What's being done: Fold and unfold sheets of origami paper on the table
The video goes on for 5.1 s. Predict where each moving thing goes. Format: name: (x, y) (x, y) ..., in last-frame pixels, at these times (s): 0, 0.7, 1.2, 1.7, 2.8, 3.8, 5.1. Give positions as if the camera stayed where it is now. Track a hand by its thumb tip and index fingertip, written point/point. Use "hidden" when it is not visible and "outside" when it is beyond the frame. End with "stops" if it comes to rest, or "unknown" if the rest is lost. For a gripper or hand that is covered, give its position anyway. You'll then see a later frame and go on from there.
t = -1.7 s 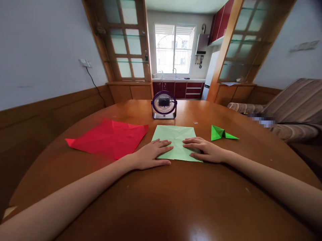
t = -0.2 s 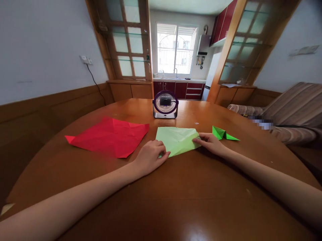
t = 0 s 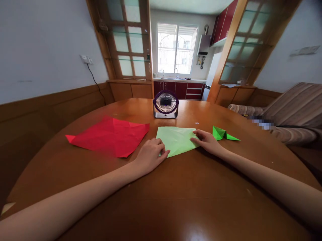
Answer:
left hand: (169, 151)/(163, 156) (168, 155)/(179, 150) (168, 155)/(177, 152) (180, 148)/(182, 143) (179, 148)/(180, 147) (173, 151)/(178, 151) (159, 162)/(172, 151)
right hand: (191, 139)/(190, 136) (189, 140)/(185, 135) (189, 141)/(184, 138) (189, 141)/(185, 137) (190, 146)/(183, 143) (189, 145)/(180, 144) (183, 148)/(177, 143)

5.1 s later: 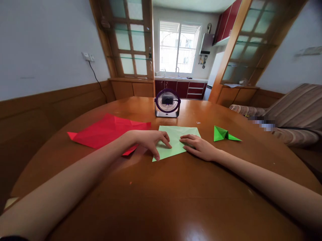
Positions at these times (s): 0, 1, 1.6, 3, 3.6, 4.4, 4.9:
left hand: (160, 160)/(173, 150) (156, 162)/(171, 150) (156, 162)/(171, 150) (151, 164)/(158, 169) (152, 165)/(162, 166) (156, 163)/(167, 162) (162, 163)/(171, 159)

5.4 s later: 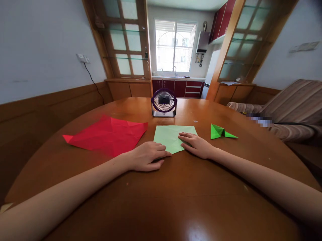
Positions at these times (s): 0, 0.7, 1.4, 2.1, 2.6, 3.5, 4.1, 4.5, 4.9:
light green origami sheet: (174, 139) (173, 139) (172, 140) (173, 139) (175, 139) (174, 139) (175, 140) (175, 144) (171, 147)
left hand: (164, 161)/(172, 157) (170, 159)/(178, 155) (174, 157)/(181, 153) (159, 158)/(167, 160) (151, 160)/(158, 163) (152, 154)/(160, 149) (155, 160)/(163, 150) (157, 162)/(164, 156) (157, 161)/(165, 158)
right hand: (182, 145)/(177, 137) (183, 140)/(178, 135) (182, 141)/(177, 138) (183, 142)/(178, 139) (185, 142)/(179, 139) (185, 139)/(180, 133) (200, 123)/(189, 133) (191, 142)/(189, 142) (188, 151)/(184, 145)

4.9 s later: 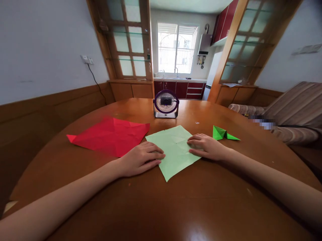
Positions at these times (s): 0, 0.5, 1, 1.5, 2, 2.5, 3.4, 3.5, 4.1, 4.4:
light green origami sheet: (173, 148) (173, 153) (172, 159) (178, 160) (179, 161) (179, 162) (178, 161) (178, 161) (178, 163) (178, 164)
left hand: (159, 162)/(167, 159) (160, 159)/(165, 151) (163, 161)/(167, 159) (163, 160)/(165, 154) (174, 154)/(178, 144) (170, 154)/(172, 144) (165, 151)/(167, 143) (165, 151)/(166, 144) (165, 149)/(169, 134) (166, 150)/(170, 137)
right hand: (190, 152)/(186, 146) (186, 146)/(177, 141) (182, 147)/(177, 144) (185, 141)/(183, 135) (186, 141)/(183, 138) (188, 138)/(189, 138) (190, 140)/(191, 138) (190, 142)/(190, 140) (194, 147)/(188, 147) (193, 153)/(182, 150)

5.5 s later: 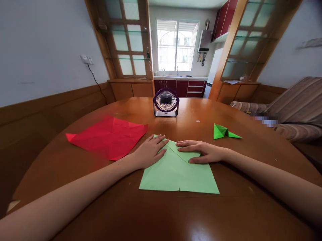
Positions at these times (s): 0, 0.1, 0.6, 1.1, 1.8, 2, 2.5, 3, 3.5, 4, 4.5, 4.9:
light green origami sheet: (179, 163) (179, 163) (178, 164) (179, 164) (178, 164) (178, 164) (178, 164) (186, 168) (190, 167) stops
right hand: (191, 164)/(177, 150) (191, 164)/(177, 151) (192, 165)/(178, 152) (192, 165)/(178, 153) (192, 165)/(178, 155) (192, 166)/(178, 156) (192, 165)/(179, 155) (192, 154)/(185, 154) (193, 152)/(186, 150) stops

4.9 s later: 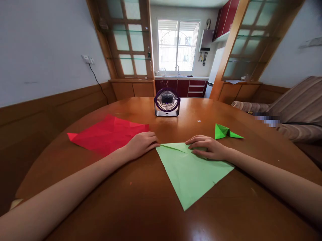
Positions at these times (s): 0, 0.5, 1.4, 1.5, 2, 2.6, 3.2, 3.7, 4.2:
left hand: (160, 145)/(157, 145) (156, 142)/(153, 145) (172, 158)/(172, 138) (173, 159)/(172, 140) (172, 161)/(174, 144) (179, 158)/(178, 143) (181, 154)/(179, 147) (175, 143)/(182, 144) (171, 141)/(178, 146)

